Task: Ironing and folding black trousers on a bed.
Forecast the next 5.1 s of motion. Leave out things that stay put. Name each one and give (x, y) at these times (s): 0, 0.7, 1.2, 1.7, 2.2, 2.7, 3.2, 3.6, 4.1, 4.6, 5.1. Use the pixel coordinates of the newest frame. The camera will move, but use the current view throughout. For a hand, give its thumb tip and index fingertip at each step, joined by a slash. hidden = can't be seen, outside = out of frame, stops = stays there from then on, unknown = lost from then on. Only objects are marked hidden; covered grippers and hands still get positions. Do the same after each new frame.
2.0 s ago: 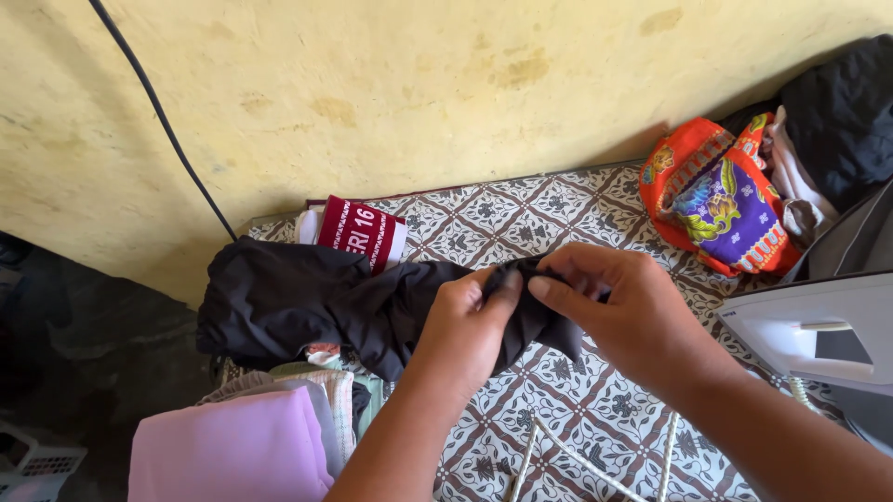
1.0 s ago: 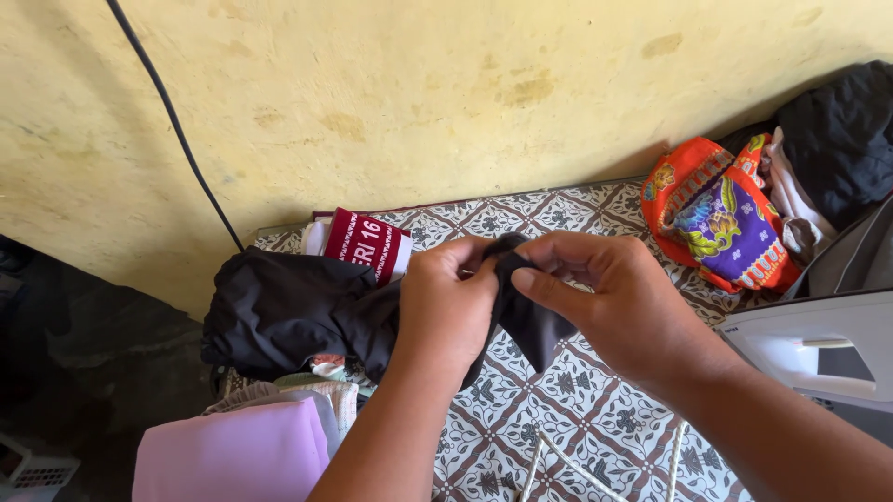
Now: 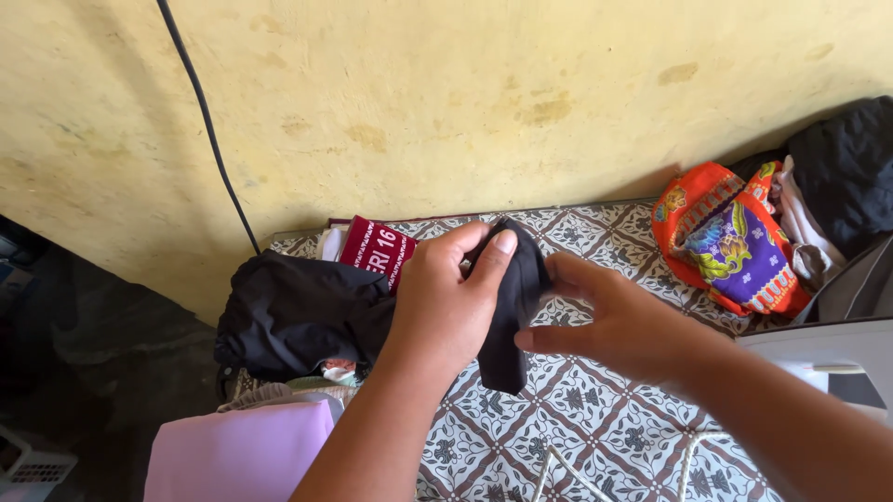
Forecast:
black trousers: (356, 318) (465, 284) (391, 327) (446, 342) (524, 333) (581, 327) (665, 351) (610, 343) (603, 343) (498, 313) (498, 316)
left hand: (509, 232)/(494, 251) (454, 211)/(448, 252) (542, 263)/(541, 268) (671, 331)/(653, 309) (626, 395)/(603, 312) (645, 371)/(625, 321) (816, 337)/(762, 308) (708, 274)/(709, 293) (567, 272)/(585, 296) (433, 295)/(420, 291) (423, 298)/(400, 285)
right hand: (523, 343)/(519, 293) (571, 268)/(572, 260) (620, 215)/(623, 226) (661, 256)/(685, 249) outside outside outside (793, 232)/(821, 181) (615, 275)/(635, 231) (520, 272)/(524, 260) (492, 268)/(514, 248)

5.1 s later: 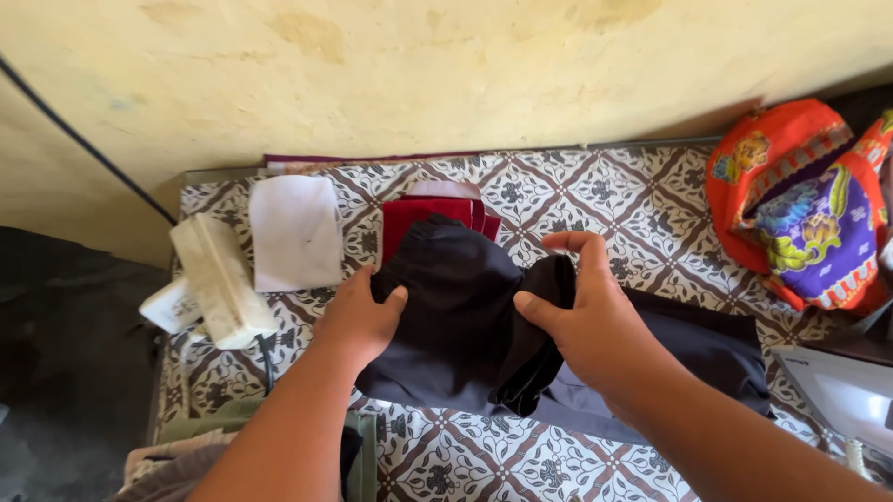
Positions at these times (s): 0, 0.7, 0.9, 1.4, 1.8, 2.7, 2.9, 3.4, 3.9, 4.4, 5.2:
black trousers: (509, 335) (507, 343) (508, 343) (536, 354) (579, 362) (670, 484) (693, 486) (674, 430) (671, 445) (667, 447) (706, 457)
left hand: (402, 291)/(370, 265) (417, 326)/(395, 326) (417, 323)/(416, 316) (477, 298)/(478, 294) (544, 272)/(530, 271) (644, 284)/(660, 292) (650, 349)/(679, 317) (561, 378)/(496, 313) (504, 239)/(516, 232) (571, 250)/(539, 223) (622, 363)/(610, 422)
right hand: (514, 292)/(544, 251) (509, 285)/(540, 249) (510, 285)/(541, 244) (521, 290)/(580, 233) (570, 287)/(642, 191) (605, 409)/(725, 265) (682, 401)/(755, 294) (754, 424)/(796, 344) (732, 442)/(774, 357) (727, 460)/(769, 376) (775, 460)/(808, 368)

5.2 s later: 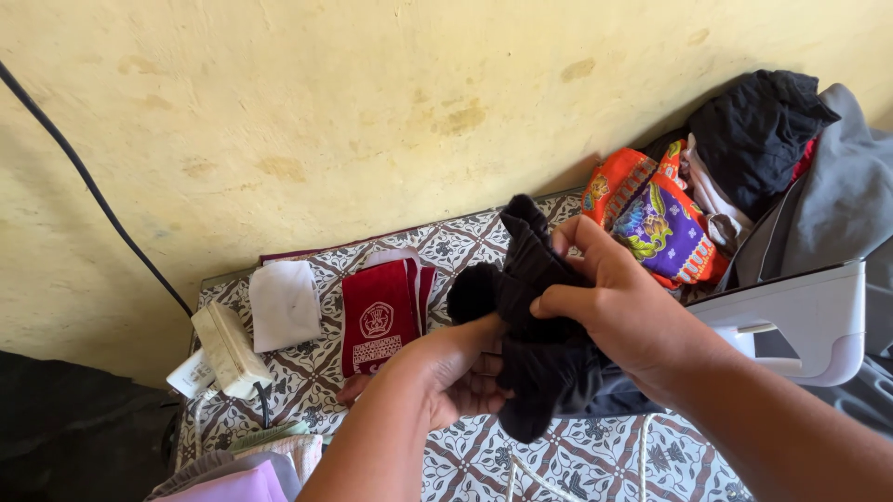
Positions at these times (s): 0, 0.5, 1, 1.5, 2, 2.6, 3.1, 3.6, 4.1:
black trousers: (544, 342) (529, 339) (520, 321) (559, 353) (548, 337) (515, 334) (467, 324) (514, 325) (524, 288)
left hand: (508, 314)/(510, 356) (488, 283)/(486, 280) (492, 261)/(486, 250) (454, 292)/(468, 288) (372, 236)/(390, 215) (473, 309)/(456, 248) (433, 277)/(394, 199) (468, 282)/(462, 226) (494, 238)/(479, 205)
right hand: (536, 306)/(544, 262) (544, 302)/(554, 260) (502, 352)/(526, 266) (569, 323)/(581, 288) (565, 297)/(573, 263) (537, 264)/(524, 206) (525, 272)/(507, 221) (590, 262)/(573, 241) (566, 227)/(560, 212)

